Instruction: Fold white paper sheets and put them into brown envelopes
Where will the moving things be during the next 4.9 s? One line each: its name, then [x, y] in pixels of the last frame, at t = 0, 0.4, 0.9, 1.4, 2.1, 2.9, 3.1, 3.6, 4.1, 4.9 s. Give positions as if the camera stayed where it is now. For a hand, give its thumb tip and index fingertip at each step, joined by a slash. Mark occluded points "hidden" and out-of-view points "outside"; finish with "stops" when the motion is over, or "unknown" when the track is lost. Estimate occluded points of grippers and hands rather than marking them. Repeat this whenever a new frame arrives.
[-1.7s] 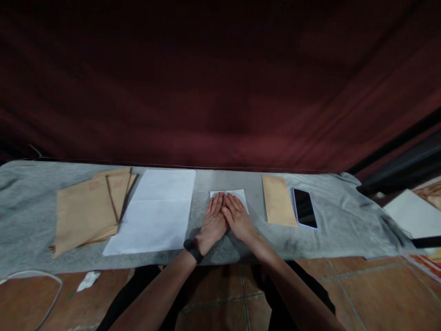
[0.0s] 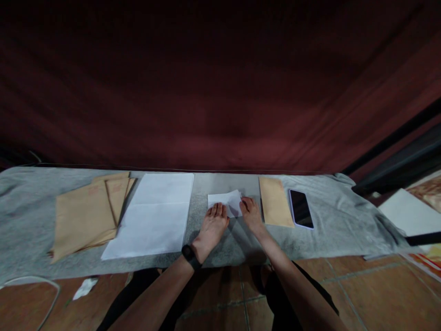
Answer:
left hand: [226, 218]/[226, 207] [224, 214]/[229, 213] [224, 207]/[220, 205] unknown
right hand: [242, 203]/[239, 200] [251, 199]/[247, 194] [237, 204]/[235, 203] [244, 209]/[243, 199] [228, 214]/[231, 200] [230, 218]/[230, 204] [227, 224]/[228, 208] [235, 222]/[239, 207] [228, 223]/[229, 206] [238, 215]/[234, 205]

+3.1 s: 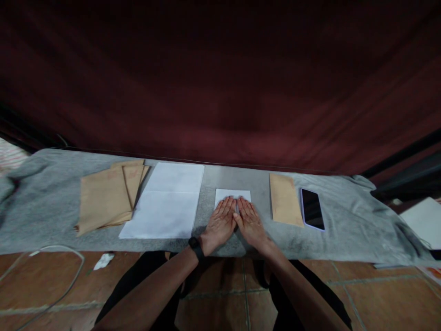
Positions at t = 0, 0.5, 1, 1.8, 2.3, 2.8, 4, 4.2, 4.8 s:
folded white paper sheet: [233, 201] [234, 202] [234, 202] [233, 202] [232, 203] [232, 204] [233, 203] [236, 204] [248, 194]
left hand: [233, 217]/[236, 202] [223, 211]/[222, 195] [224, 209]/[226, 194] [244, 228]/[246, 213] [248, 238]/[247, 220] [247, 237]/[248, 220] [221, 201]/[217, 189] [225, 203]/[219, 188] [225, 192]/[222, 184]
right hand: [235, 216]/[237, 201] [243, 216]/[248, 201] [236, 216]/[238, 199] [246, 208]/[242, 199] [230, 207]/[224, 200] [240, 201]/[237, 192] [237, 218]/[238, 204] [235, 218]/[238, 203] [254, 204]/[248, 197]

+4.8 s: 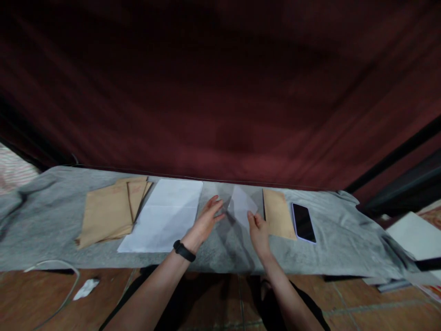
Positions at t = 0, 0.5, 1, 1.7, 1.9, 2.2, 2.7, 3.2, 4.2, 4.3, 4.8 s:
folded white paper sheet: [243, 207] [235, 220] [234, 223] stops
left hand: [222, 205]/[220, 198] [223, 217]/[218, 198] [239, 229]/[239, 215] [226, 229]/[226, 215] [230, 236]/[232, 221] [224, 235]/[225, 219] [217, 235]/[217, 221] [188, 218]/[185, 205] [224, 247]/[225, 227] stops
right hand: [248, 216]/[243, 210] [250, 220]/[252, 217] [249, 227]/[249, 214] [248, 225]/[249, 213] [229, 227]/[229, 215] [231, 231]/[233, 217] [238, 232]/[242, 217] [239, 232]/[243, 218] [244, 229]/[247, 216] [244, 228]/[246, 216] [237, 233]/[237, 219]

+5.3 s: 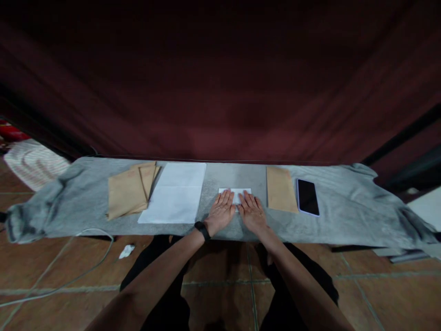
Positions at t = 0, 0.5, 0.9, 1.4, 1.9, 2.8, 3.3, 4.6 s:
left hand: [232, 206]/[232, 195] [222, 204]/[219, 192] [228, 210]/[231, 198] [225, 211]/[228, 204] [218, 190]/[219, 189] [229, 212]/[229, 198] [225, 213]/[223, 197] [235, 236]/[235, 216]
right hand: [240, 207]/[240, 196] [248, 206]/[251, 194] [235, 208]/[234, 196] [239, 212]/[238, 198] [248, 194]/[246, 194] [234, 209]/[234, 197] [245, 209]/[246, 196] [227, 207]/[226, 196]

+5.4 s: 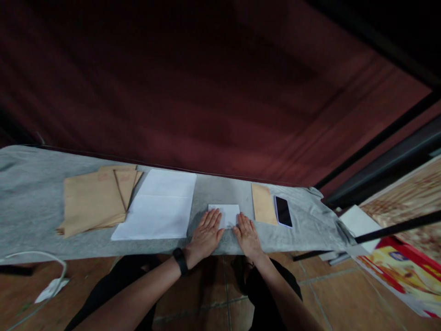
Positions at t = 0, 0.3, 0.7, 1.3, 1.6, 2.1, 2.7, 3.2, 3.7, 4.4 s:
left hand: [221, 229]/[220, 216] [220, 221]/[222, 210] [212, 209]/[217, 202] [210, 231]/[220, 229] [223, 231]/[224, 215] [220, 233]/[217, 215] [222, 233]/[222, 218] [223, 239]/[220, 218] [224, 243]/[219, 221] [214, 237]/[211, 222]
right hand: [236, 228]/[237, 216] [236, 213]/[232, 203] [238, 206]/[232, 206] [241, 231]/[232, 227] [225, 222]/[221, 212] [230, 224]/[233, 211] [225, 223]/[225, 212] [231, 224]/[234, 212] [221, 222]/[217, 212] [230, 225]/[230, 212]

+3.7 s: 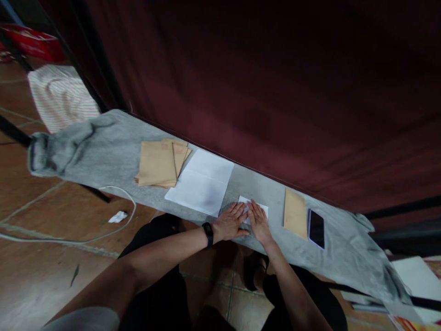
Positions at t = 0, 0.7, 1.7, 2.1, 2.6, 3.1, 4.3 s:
left hand: [249, 234]/[248, 212] [242, 225]/[241, 211] [249, 239]/[248, 218] [254, 223]/[255, 207] [249, 223]/[252, 210] [246, 227]/[247, 212] [246, 217]/[248, 204]
right hand: [249, 214]/[247, 203] [256, 219]/[258, 208] [255, 216]/[258, 205] [257, 219]/[261, 207] [263, 225]/[265, 213] [259, 240]/[263, 225] [254, 220]/[256, 210]

